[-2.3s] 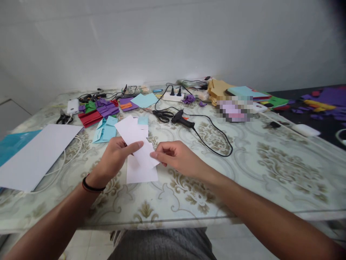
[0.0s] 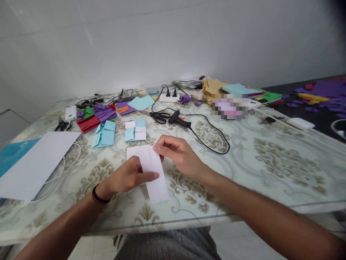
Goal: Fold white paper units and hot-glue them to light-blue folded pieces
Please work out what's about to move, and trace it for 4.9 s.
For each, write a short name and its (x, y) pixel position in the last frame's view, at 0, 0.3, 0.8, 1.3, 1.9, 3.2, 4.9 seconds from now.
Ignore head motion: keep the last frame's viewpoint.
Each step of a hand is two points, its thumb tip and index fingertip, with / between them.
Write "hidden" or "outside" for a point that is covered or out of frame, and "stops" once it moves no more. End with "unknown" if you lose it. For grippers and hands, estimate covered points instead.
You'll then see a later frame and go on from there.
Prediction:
white folded paper strip: (153, 173) (152, 170) (150, 166) (152, 170) (153, 163) (144, 148) (149, 155)
left hand: (159, 175)/(158, 175) (157, 170)/(155, 173) (156, 166)/(156, 169) (149, 154)/(147, 161) (145, 149)/(138, 160) (139, 144)/(136, 144) (154, 159)/(153, 165)
right hand: (153, 147)/(158, 155) (150, 147)/(157, 155) (151, 151)/(160, 160) (149, 157)/(160, 165) (154, 155)/(157, 159) (155, 147)/(155, 148) (147, 157)/(156, 158)

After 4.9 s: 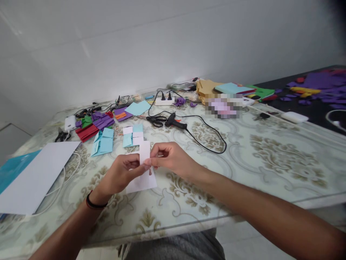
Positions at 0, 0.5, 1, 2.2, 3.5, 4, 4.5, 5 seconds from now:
white folded paper strip: (145, 160) (146, 168) (146, 169) (132, 159) (119, 145) (132, 152) (139, 161) (146, 165)
left hand: (151, 165)/(150, 170) (153, 170)/(151, 179) unknown
right hand: (142, 163)/(152, 163) (152, 150)/(161, 151) (146, 157)/(155, 159) (142, 175)/(150, 174) (151, 151)/(153, 155) (144, 162)/(141, 158) (145, 157)/(148, 159) (151, 159)/(152, 161)

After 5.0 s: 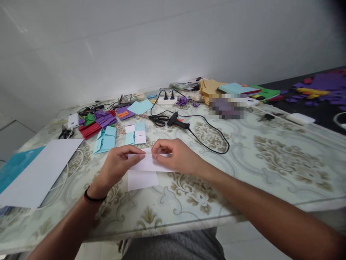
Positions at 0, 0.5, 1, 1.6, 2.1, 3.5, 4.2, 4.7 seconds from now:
white folded paper strip: (149, 162) (144, 159) (144, 148) (146, 155) (145, 160) (140, 161) (120, 144) (137, 158)
left hand: (146, 155)/(145, 156) (134, 152)/(133, 155) (133, 145)/(134, 146) (147, 157)/(145, 168) (150, 162)/(146, 176) (146, 154)/(144, 157) (121, 134)/(123, 139) (138, 146)/(142, 154)
right hand: (153, 157)/(154, 159) (159, 152)/(160, 155) (149, 152)/(154, 154) (146, 164)/(152, 166) (152, 163)/(156, 164) (150, 159)/(151, 159) (153, 156)/(150, 154) (150, 169)/(138, 174)

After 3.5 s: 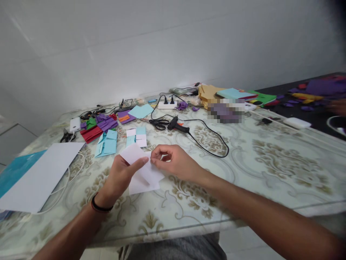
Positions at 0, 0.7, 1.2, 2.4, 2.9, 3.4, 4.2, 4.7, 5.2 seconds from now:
white folded paper strip: (142, 164) (122, 148) (139, 162) (139, 158) (142, 159) (147, 167) (145, 170) stops
left hand: (147, 158)/(146, 161) (124, 138)/(125, 143) (140, 149)/(144, 157) (147, 159)/(146, 168) (141, 155)/(137, 154) (154, 164)/(153, 167) (150, 161)/(150, 170) (149, 162)/(150, 170) (151, 164)/(150, 173)
right hand: (152, 163)/(152, 163) (155, 160)/(151, 157) (152, 172)/(140, 177) (148, 163)/(154, 161) (149, 159)/(153, 149) (150, 159)/(152, 149) (151, 156)/(155, 158) (150, 157)/(158, 159) (149, 160)/(158, 162)

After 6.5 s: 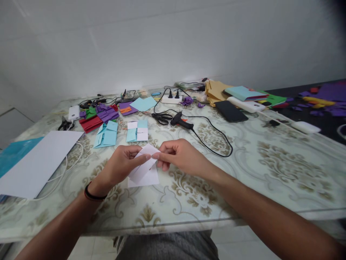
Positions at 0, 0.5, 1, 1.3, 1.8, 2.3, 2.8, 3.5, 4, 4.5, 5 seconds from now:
white folded paper strip: (144, 163) (145, 161) (143, 160) (144, 161) (144, 167) (145, 169) (146, 170) (147, 172) (145, 171) (142, 174) (152, 172)
left hand: (152, 155)/(151, 159) (151, 153)/(149, 162) (147, 149)/(145, 161) (148, 151)/(147, 162) (152, 155)/(149, 165) (152, 155)/(149, 168) (151, 158)/(148, 170) (154, 162)/(150, 170) (150, 156)/(140, 167) (147, 152)/(145, 159) (151, 156)/(150, 158)
right hand: (150, 158)/(159, 162) (149, 163)/(158, 167) (152, 153)/(159, 164) (152, 151)/(158, 164) (149, 154)/(155, 161) (150, 154)/(154, 160) (152, 153)/(153, 156) (152, 154)/(153, 157) (153, 153)/(155, 154) (155, 158)/(159, 157) (153, 159)/(154, 159)

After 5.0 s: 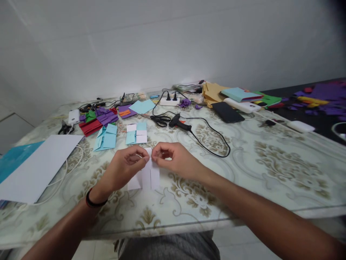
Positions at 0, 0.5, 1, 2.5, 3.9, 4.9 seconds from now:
white folded paper strip: (151, 173) (155, 175) (154, 177) (147, 160) stops
right hand: (152, 161)/(153, 161) (156, 162)/(156, 160) (153, 162)/(154, 160) (149, 167)/(156, 156) (148, 154)/(163, 163) (150, 157)/(159, 163)

